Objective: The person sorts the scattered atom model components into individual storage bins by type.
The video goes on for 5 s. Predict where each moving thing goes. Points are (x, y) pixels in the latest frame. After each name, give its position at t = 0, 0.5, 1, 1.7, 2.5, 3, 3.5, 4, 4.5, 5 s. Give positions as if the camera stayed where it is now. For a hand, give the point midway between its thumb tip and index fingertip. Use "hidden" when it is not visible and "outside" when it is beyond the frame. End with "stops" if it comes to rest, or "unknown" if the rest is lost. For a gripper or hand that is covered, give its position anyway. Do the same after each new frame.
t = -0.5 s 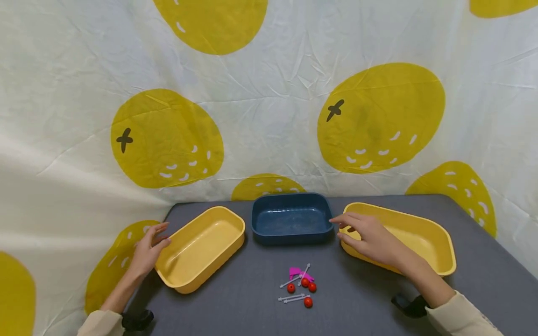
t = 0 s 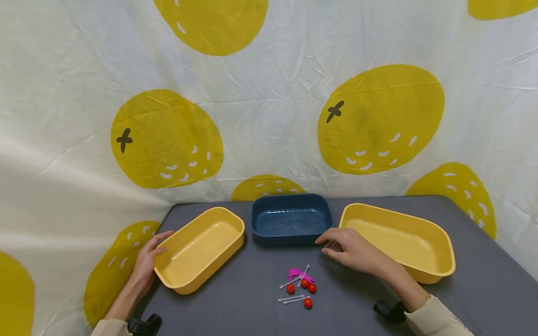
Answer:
gray plastic bond stick: (303, 275) (303, 275) (303, 275) (303, 275) (304, 272) (296, 258) (283, 248) (254, 237) (226, 231) (207, 232)
right hand: (326, 250) (318, 259) (311, 264) (312, 269) (311, 263) (306, 255) (295, 245) (267, 235) (237, 230) (219, 229)

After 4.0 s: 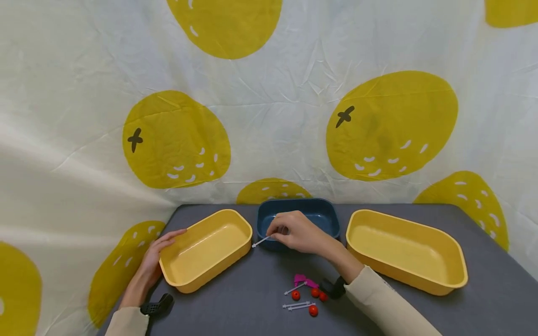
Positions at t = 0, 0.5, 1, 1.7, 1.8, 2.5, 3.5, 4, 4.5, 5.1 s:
gray plastic bond stick: (261, 241) (232, 234) (213, 234) (205, 240) (204, 241) (208, 245) stops
right hand: (274, 239) (244, 233) (225, 232) (217, 239) (217, 240) (219, 241) (217, 240) (221, 234) (244, 230) (291, 253)

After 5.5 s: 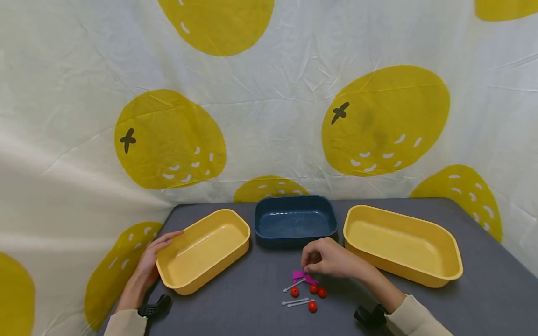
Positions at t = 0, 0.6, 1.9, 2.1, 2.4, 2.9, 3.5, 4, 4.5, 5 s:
gray plastic bond stick: (293, 286) (293, 286) (295, 280) (296, 279) (297, 276) (297, 273) (281, 258) (259, 252) (236, 241) (220, 231)
right hand: (309, 272) (310, 285) (309, 276) (310, 274) (309, 270) (308, 264) (292, 252) (269, 245) (247, 234) (233, 228)

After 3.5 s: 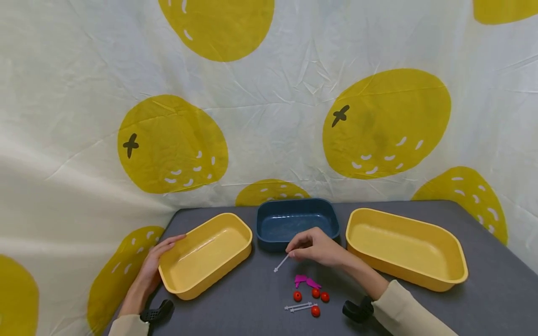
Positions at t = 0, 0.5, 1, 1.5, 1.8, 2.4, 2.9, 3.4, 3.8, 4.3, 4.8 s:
gray plastic bond stick: (282, 262) (260, 256) (237, 245) (222, 235) (213, 235) (205, 239) (201, 241) (203, 241) stops
right hand: (293, 255) (270, 249) (248, 238) (234, 232) (228, 231) (216, 233) (212, 236) (216, 237) stops

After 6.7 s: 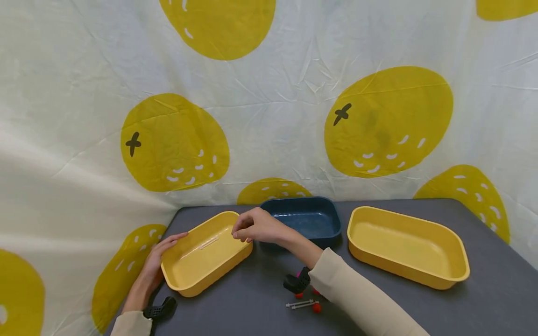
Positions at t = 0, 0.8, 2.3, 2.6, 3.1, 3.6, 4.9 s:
gray plastic bond stick: (299, 303) (299, 303) (299, 303) (299, 304) (298, 299) (299, 291) (294, 279)
right hand: (238, 237) (299, 257) (314, 304) (314, 305) (314, 303) (313, 295) (311, 280)

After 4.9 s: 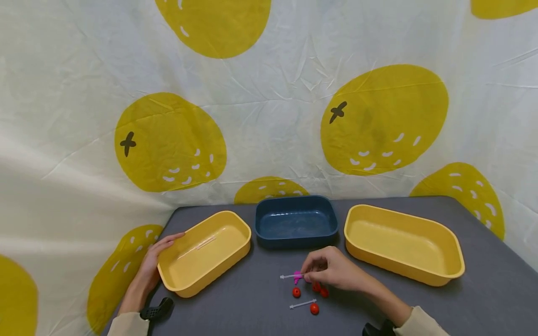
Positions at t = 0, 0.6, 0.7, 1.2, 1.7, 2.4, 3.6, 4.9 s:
gray plastic bond stick: (292, 276) (279, 258) (276, 255) (259, 241) (244, 233) (215, 231) (206, 238) (206, 246)
right hand: (308, 277) (295, 260) (293, 257) (274, 240) (258, 230) (229, 228) (217, 233) (218, 239)

